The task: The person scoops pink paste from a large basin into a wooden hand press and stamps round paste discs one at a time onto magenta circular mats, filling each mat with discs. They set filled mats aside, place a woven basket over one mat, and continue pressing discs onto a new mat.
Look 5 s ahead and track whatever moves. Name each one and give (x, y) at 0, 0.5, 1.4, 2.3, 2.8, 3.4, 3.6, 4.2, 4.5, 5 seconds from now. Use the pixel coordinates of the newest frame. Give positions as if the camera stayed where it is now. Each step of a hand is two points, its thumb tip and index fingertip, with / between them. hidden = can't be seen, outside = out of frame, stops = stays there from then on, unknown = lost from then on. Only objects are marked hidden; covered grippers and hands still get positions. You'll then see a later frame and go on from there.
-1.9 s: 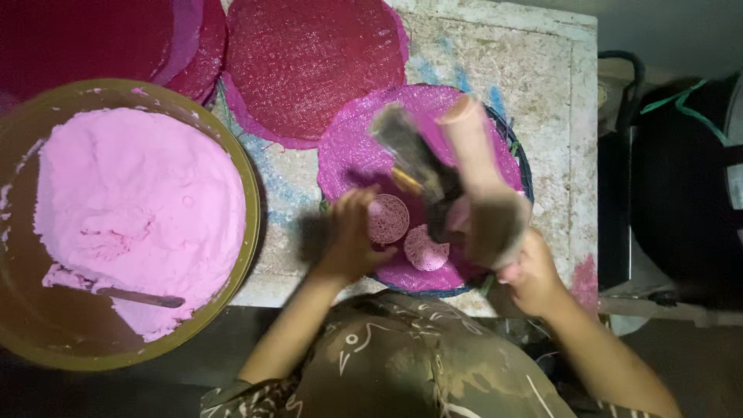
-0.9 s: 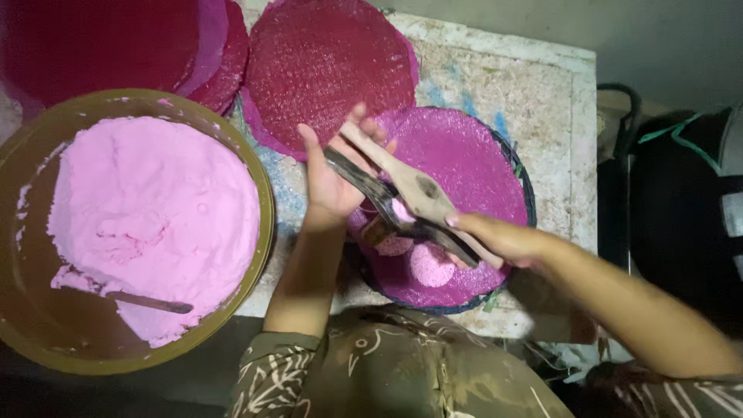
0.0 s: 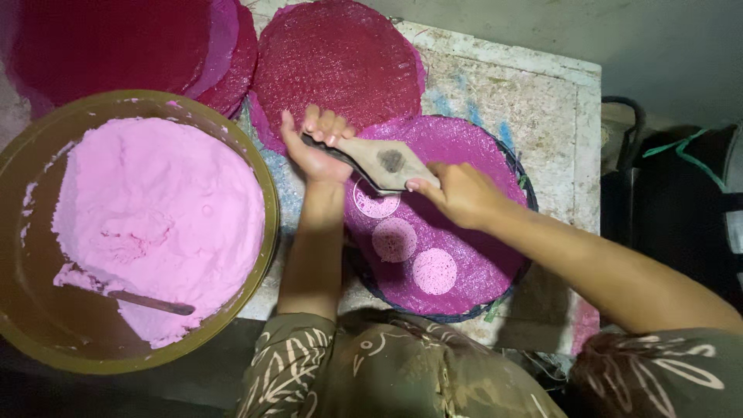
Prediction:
wooden hand press with brass nozzle: (385, 165) (408, 160) (555, 171) outside outside outside outside outside outside outside
white ring mold: (376, 195) (376, 195) (401, 195) (435, 190) stops
flat spatula knife: (149, 302) (149, 302) (149, 302) (149, 302) (149, 302) (149, 302) (192, 287) (313, 245) (283, 209) (268, 206)
left hand: (277, 100)/(308, 124) (305, 105)/(332, 123) (399, 227)/(416, 162) outside outside outside outside outside outside outside
right hand: (411, 183)/(427, 179) (433, 174)/(448, 179) (593, 230)/(535, 216) outside outside outside/(123, 381) (137, 408)/(144, 390) outside/(174, 398) outside/(27, 383) (99, 388)/(56, 363)

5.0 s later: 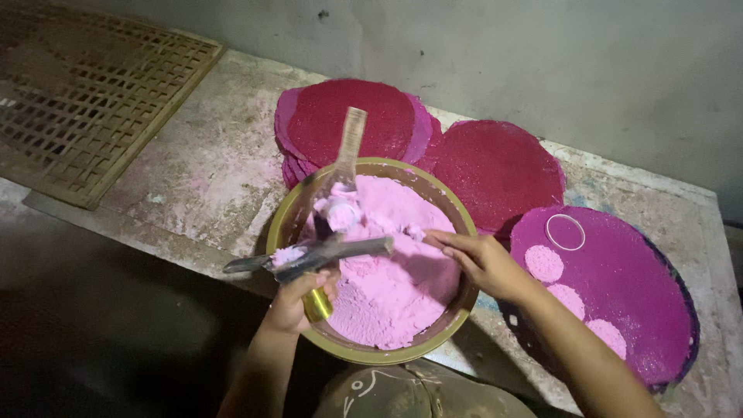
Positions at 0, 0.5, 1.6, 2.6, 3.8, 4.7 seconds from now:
wooden hand press with brass nozzle: (316, 238) (381, 246) (364, 234) (360, 235) (344, 217) (298, 207)
flat spatula knife: (416, 235) (407, 251) (425, 231) (415, 238) (391, 260) (394, 274)
left hand: (318, 275)/(329, 271) (382, 264)/(366, 213) (379, 245)/(355, 198) (376, 247)/(342, 196) (359, 226)/(340, 203) (324, 215)/(283, 186)
right hand: (445, 252)/(426, 234) (444, 274)/(423, 262) (464, 266)/(455, 241) (461, 268)/(447, 246) (430, 294)/(412, 265) (438, 300)/(413, 264)

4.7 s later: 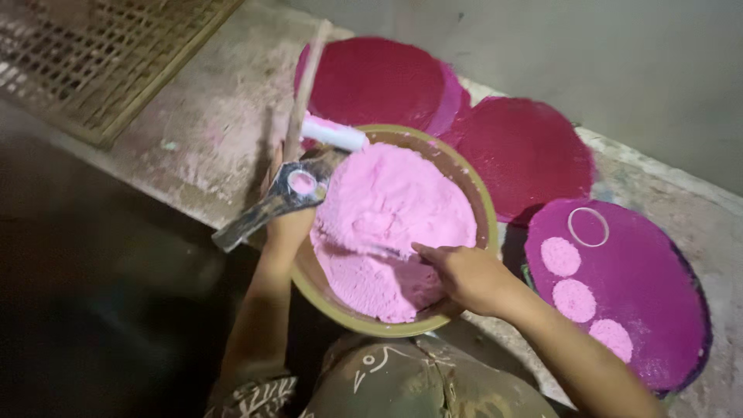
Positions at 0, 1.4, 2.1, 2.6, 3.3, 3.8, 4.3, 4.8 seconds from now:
wooden hand press with brass nozzle: (297, 170) (393, 228) (395, 235) (379, 201) (389, 165) (433, 186) (652, 397) (687, 375)
flat spatula knife: (392, 252) hidden hidden (431, 243) (433, 208) (380, 298) stops
left hand: (324, 182)/(284, 145) (406, 234)/(404, 195) (396, 239)/(399, 201) (387, 213)/(378, 163) (405, 195)/(394, 141) (402, 227)/(410, 238) (603, 390)/(613, 358) (680, 380)/(706, 348)
right hand: (434, 284)/(413, 244) (431, 251)/(433, 237) (438, 276)/(432, 258) (478, 279)/(469, 252) (448, 234)/(445, 205) (506, 243)/(505, 182) outside outside/(669, 389)

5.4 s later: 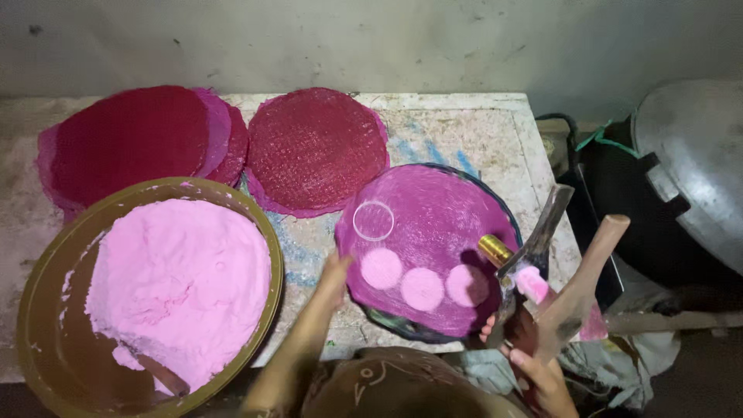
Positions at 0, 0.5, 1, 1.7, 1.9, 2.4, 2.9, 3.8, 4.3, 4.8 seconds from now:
wooden hand press with brass nozzle: (536, 288) (519, 274) (467, 266) (453, 260) (457, 261) (413, 256) (389, 240) (375, 237) (390, 233) (397, 231)
white ring mold: (374, 221) (374, 221) (378, 264) (373, 259) stops
left hand: (361, 240)/(367, 229) (377, 293)/(358, 266) (389, 280)/(373, 245) (293, 219)/(316, 205) (294, 235)/(307, 214) (325, 208)/(342, 182) (307, 199)/(310, 189) (297, 184)/(306, 184) (315, 180)/(327, 180) (336, 199)/(346, 185)
right hand: (517, 355)/(506, 308) (502, 341)/(492, 292) (481, 330)/(456, 292) (506, 287)/(459, 292) (514, 290)/(461, 289) (466, 262)/(458, 289) (420, 240)/(431, 279) (399, 247)/(403, 263) (417, 241)/(421, 266) (439, 272)/(424, 245)

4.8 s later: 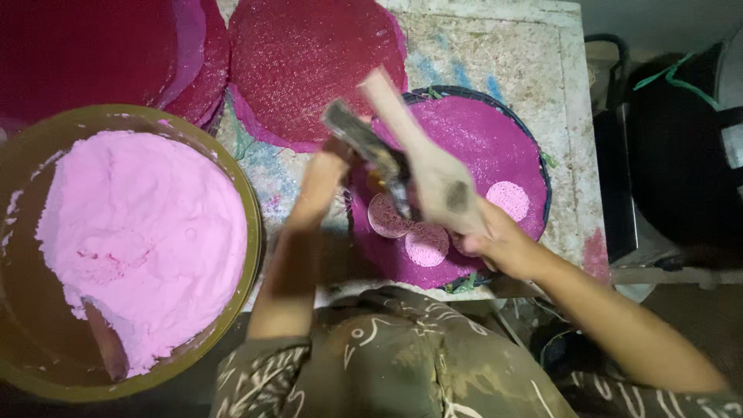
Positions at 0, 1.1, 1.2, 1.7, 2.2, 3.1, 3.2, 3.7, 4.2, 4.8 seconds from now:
wooden hand press with brass nozzle: (420, 186) (432, 176) (427, 159) (407, 148) (390, 141) (410, 143) (442, 145) (587, 211) (460, 296) (247, 394)
white ring mold: (391, 215) (391, 215) (391, 215) (391, 215) (391, 215) (391, 215) (391, 215) (405, 150) (428, 121) (428, 121)
left hand: (348, 140)/(359, 122) (325, 90)/(377, 85) (321, 75)/(352, 87) (305, 84)/(329, 101) (284, 61)/(315, 84) (320, 80)/(341, 73) (398, 145)/(375, 123) (419, 174)/(399, 112) (471, 372)/(520, 308) (185, 387)/(205, 354)
right hand: (468, 242)/(448, 202) (469, 185)/(455, 218) (467, 165)/(463, 201) (433, 158)/(451, 178) (416, 156)/(429, 168) (446, 171)/(440, 159) (479, 182)/(465, 168) (599, 255)/(554, 237) (508, 341)/(535, 283) outside/(351, 406)

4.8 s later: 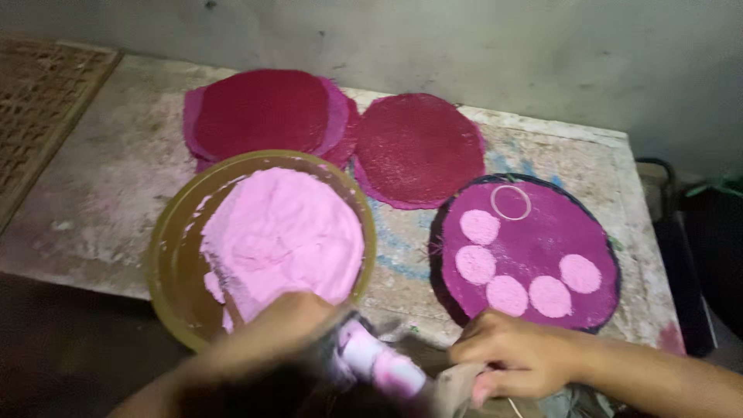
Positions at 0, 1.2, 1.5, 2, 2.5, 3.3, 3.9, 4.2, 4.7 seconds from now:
wooden hand press with brass nozzle: (383, 362) (165, 231) (172, 230) (229, 243) (283, 244) (284, 228) (298, 224) (268, 214) (283, 219)
flat spatula knife: (230, 302) (229, 278) (306, 291) (313, 272) (315, 255) (318, 224) (317, 228) (317, 230) (324, 246)
left hand: (316, 361)/(329, 341) (199, 249)/(196, 255) (207, 245)/(195, 242) (248, 241)/(232, 211) (294, 250)/(298, 226) (287, 221)/(287, 204) (313, 235)/(304, 192) (288, 232)/(272, 186) (293, 227)/(290, 203)
right hand: (472, 402)/(484, 373) (234, 292)/(237, 285) (328, 297)/(327, 292) (349, 280)/(326, 272) (326, 266)/(310, 245) (369, 251)/(346, 224) (344, 259)/(339, 239) (387, 269)/(369, 237) (363, 260)/(345, 228)

